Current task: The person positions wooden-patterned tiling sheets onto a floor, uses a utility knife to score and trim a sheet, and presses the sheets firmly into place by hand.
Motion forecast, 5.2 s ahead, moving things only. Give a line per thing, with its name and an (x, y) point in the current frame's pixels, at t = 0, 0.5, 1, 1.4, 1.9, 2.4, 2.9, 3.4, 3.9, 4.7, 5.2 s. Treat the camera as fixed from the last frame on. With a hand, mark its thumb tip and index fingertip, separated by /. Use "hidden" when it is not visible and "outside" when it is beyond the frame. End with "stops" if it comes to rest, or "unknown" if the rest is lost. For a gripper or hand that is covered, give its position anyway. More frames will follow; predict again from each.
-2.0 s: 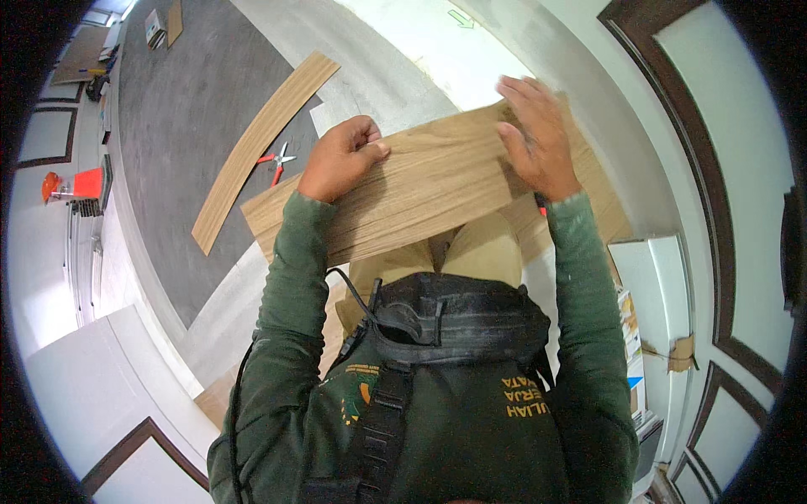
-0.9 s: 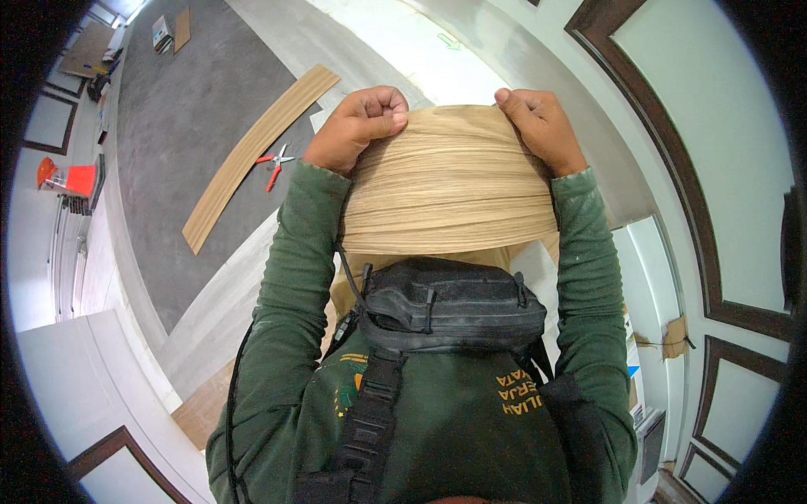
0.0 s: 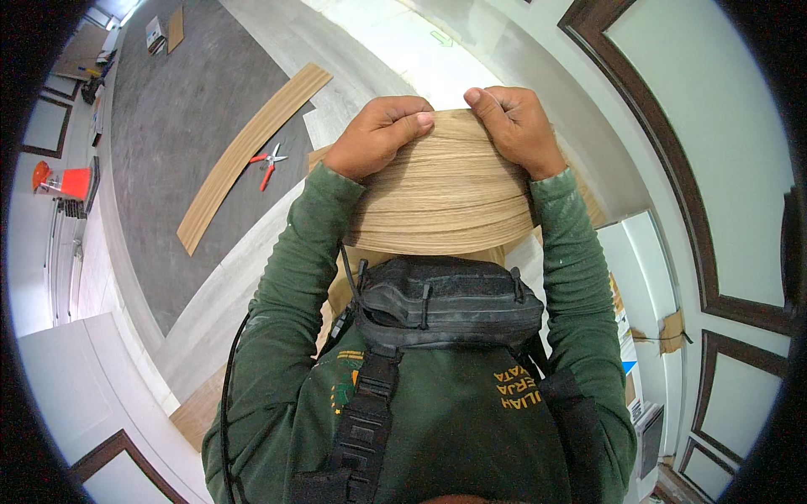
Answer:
longer wood-patterned tile piece: (489, 183) (484, 178) (479, 159) (501, 96) (546, 75) (543, 117) (538, 166) (537, 96) (504, 177) (451, 151) (459, 96)
shorter wood-patterned tile piece: (385, 189) (392, 184) (449, 170) (459, 142) (484, 125) (477, 144) (488, 141) (483, 140) (351, 175) (334, 170) (334, 170)
left hand: (433, 118)/(430, 136) (424, 106)/(430, 126) (433, 86)/(450, 107) (460, 56)/(472, 69) (487, 39)/(497, 47) (488, 61)/(493, 72) (495, 61)/(494, 66) (490, 63)/(490, 76) (358, 126)/(358, 130) (436, 144)/(433, 140) (438, 113)/(435, 111)
right hand: (467, 94)/(478, 122) (464, 81)/(482, 119) (469, 66)/(461, 107) (506, 38)/(483, 62) (531, 59)/(510, 84) (533, 80)/(512, 103) (526, 78)/(506, 100) (519, 76)/(502, 98) (507, 101)/(502, 124) (412, 106)/(425, 111) (505, 126)/(517, 122)

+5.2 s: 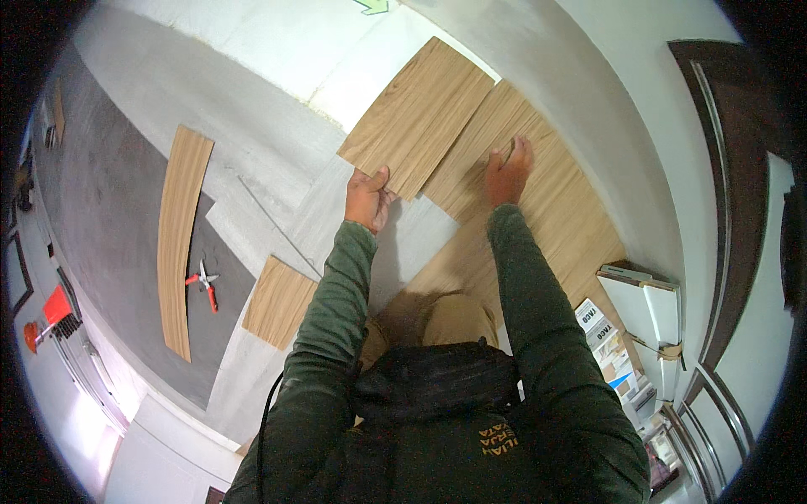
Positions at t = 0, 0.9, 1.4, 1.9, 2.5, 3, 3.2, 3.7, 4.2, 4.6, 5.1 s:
longer wood-patterned tile piece: (416, 116) (412, 118) (417, 124) (428, 137) (430, 130) (428, 105) (428, 104) (434, 98) (428, 96) stops
left hand: (386, 167)/(380, 152) (392, 159)/(376, 184) (410, 140)/(378, 114) (414, 135)/(387, 106) (411, 134)/(388, 105) (424, 127)/(396, 103) (425, 127)/(398, 102) (422, 120)/(402, 92) (407, 111)/(386, 84) (405, 101)/(393, 77) (408, 102)/(400, 83)
right hand: (498, 149)/(518, 137) (484, 160)/(510, 146) (485, 155)/(509, 142) (485, 152)/(511, 138) (483, 151)/(510, 137) (490, 151)/(514, 139) (492, 151)/(514, 139) (493, 151)/(515, 138) (490, 159)/(512, 145) (492, 151)/(514, 138) (496, 151)/(518, 138)

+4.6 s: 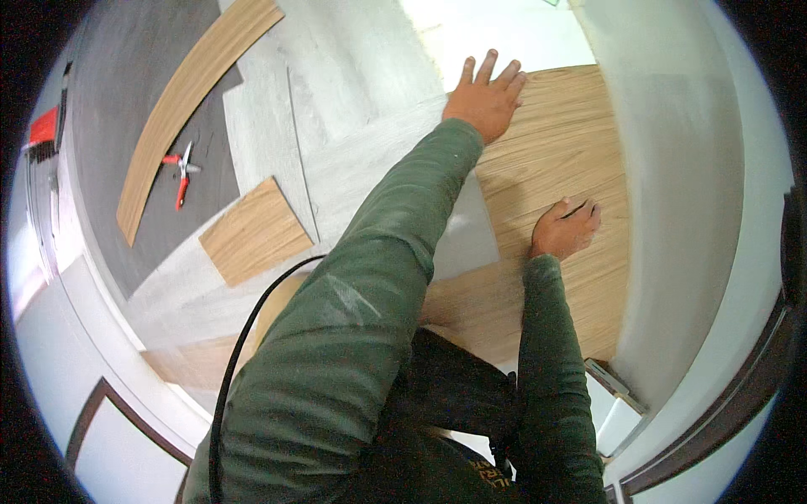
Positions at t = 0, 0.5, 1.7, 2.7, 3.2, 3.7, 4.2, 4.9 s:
longer wood-patterned tile piece: (545, 111) (541, 114) (536, 122) (374, 142) (346, 190) (341, 420) (349, 493) outside
red and black utility knife: hidden (526, 320) hidden (531, 307) (512, 331) outside outside outside
left hand: (520, 98)/(523, 68) (522, 102)/(525, 78) (560, 80)/(544, 71) (283, 35)/(312, 57) (247, 176)/(271, 156) (299, 291)/(331, 276) (279, 336)/(317, 302) outside
right hand: (568, 200)/(593, 201) (571, 203)/(596, 203) (555, 205)/(587, 202) (508, 312)/(533, 305) (511, 292)/(527, 275) outside outside unknown

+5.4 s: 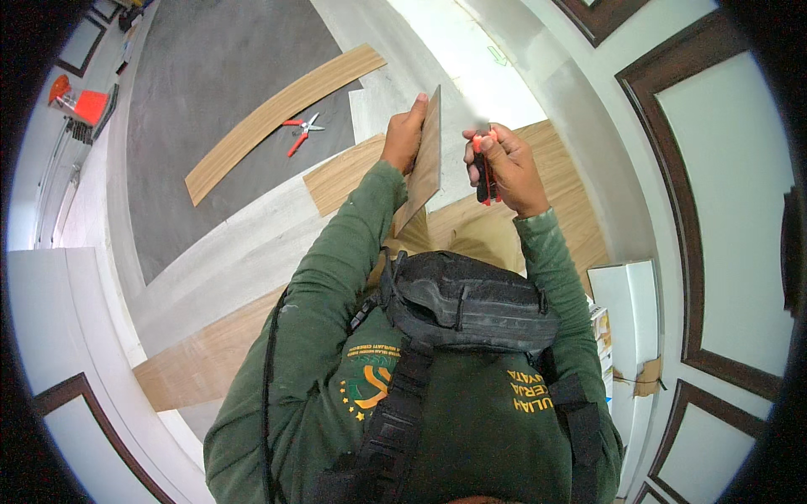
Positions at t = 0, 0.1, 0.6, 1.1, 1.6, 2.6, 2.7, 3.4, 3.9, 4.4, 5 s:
longer wood-patterned tile piece: (425, 164) (433, 166) (447, 175) (446, 177) (436, 173) (420, 160) (425, 165) (440, 167) stops
red and black utility knife: (485, 166) (484, 166) (485, 171) (480, 174) (472, 174) (442, 197) (470, 189) (473, 168) (463, 177) stops
left hand: (423, 96)/(435, 130) (426, 97)/(434, 130) (445, 101)/(452, 135) (461, 89)/(459, 127) (445, 87)/(446, 121) (431, 80)/(431, 111) (432, 80)/(431, 112) (448, 87)/(451, 106) (442, 85)/(442, 114) stops
right hand: (484, 134)/(468, 137) (480, 133)/(469, 144) (477, 133)/(468, 148) (471, 136)/(466, 155) (458, 139)/(457, 160) (436, 176)/(442, 196) (461, 155)/(459, 179) (464, 133)/(461, 155) (456, 145)/(453, 168) stops

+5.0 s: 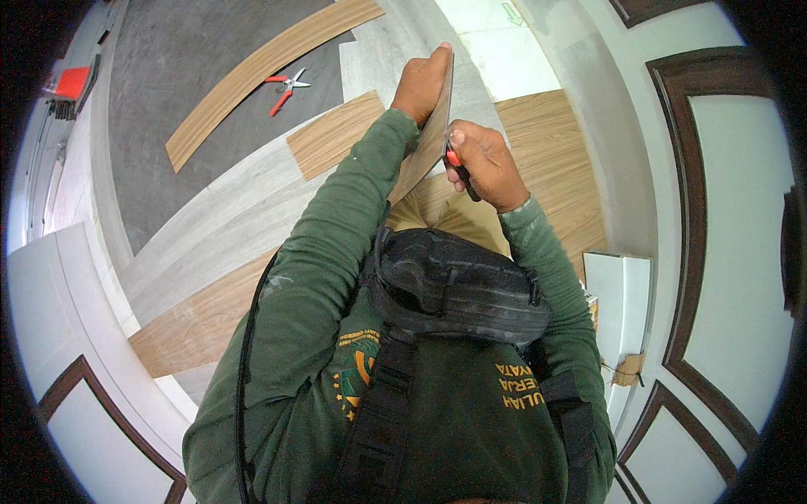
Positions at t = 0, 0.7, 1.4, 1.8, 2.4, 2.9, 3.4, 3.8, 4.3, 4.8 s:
longer wood-patterned tile piece: (429, 141) (435, 139) (439, 137) (407, 128) (425, 116) (435, 123) (423, 131) (437, 128) (438, 121) (452, 128)
red and black utility knife: (460, 170) (469, 176) (476, 176) (475, 193) (526, 202) (525, 209) (528, 220) (530, 228) (512, 223) (522, 186)
left hand: (443, 46)/(443, 83) (452, 48)/(449, 86) (458, 51)/(456, 84) (421, 39)/(420, 67) (468, 26)/(452, 53) (485, 47)/(460, 69) (485, 55)/(451, 70) (493, 62)/(459, 75) (504, 74)/(468, 88) (507, 74)/(479, 89)
right hand: (453, 129)/(449, 155) (462, 142)/(461, 167) (472, 140)/(465, 163) (476, 156)/(467, 177) (545, 179)/(535, 186) (528, 193)/(526, 196) (525, 205)/(524, 204) (525, 217)/(525, 217) (509, 217)/(509, 218) (529, 169)/(518, 170)

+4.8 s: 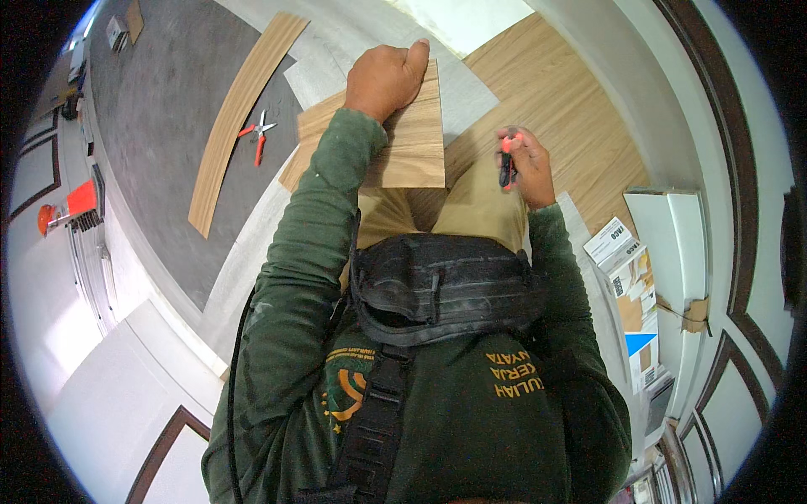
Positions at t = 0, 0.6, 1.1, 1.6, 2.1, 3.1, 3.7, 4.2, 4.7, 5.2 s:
longer wood-patterned tile piece: (391, 136) (381, 153) (387, 151) (380, 141) (390, 144) (376, 132) (435, 103) (466, 48) (479, 28) (481, 25)
red and black utility knife: (507, 160) (408, 174) (399, 175) (402, 170) (395, 165) (529, 163) hidden hidden (520, 152) (520, 152)
left hand: (422, 46)/(407, 74) (385, 53)/(388, 62) (393, 53)/(393, 79) (383, 54)/(389, 51) (394, 61)/(400, 57) (426, 63)/(408, 92) (483, 174)/(475, 165) (431, 44)/(428, 49) (445, 12)/(442, 15) (464, 22)/(455, 8)
right hand: (508, 138)/(499, 141) (412, 157)/(413, 169) (402, 162)/(407, 177) (402, 161)/(407, 174) (397, 160)/(406, 176) (525, 158)/(529, 160) (463, 91)/(455, 92) (496, 54)/(498, 56) (523, 86)/(540, 73) (523, 86)/(538, 73)

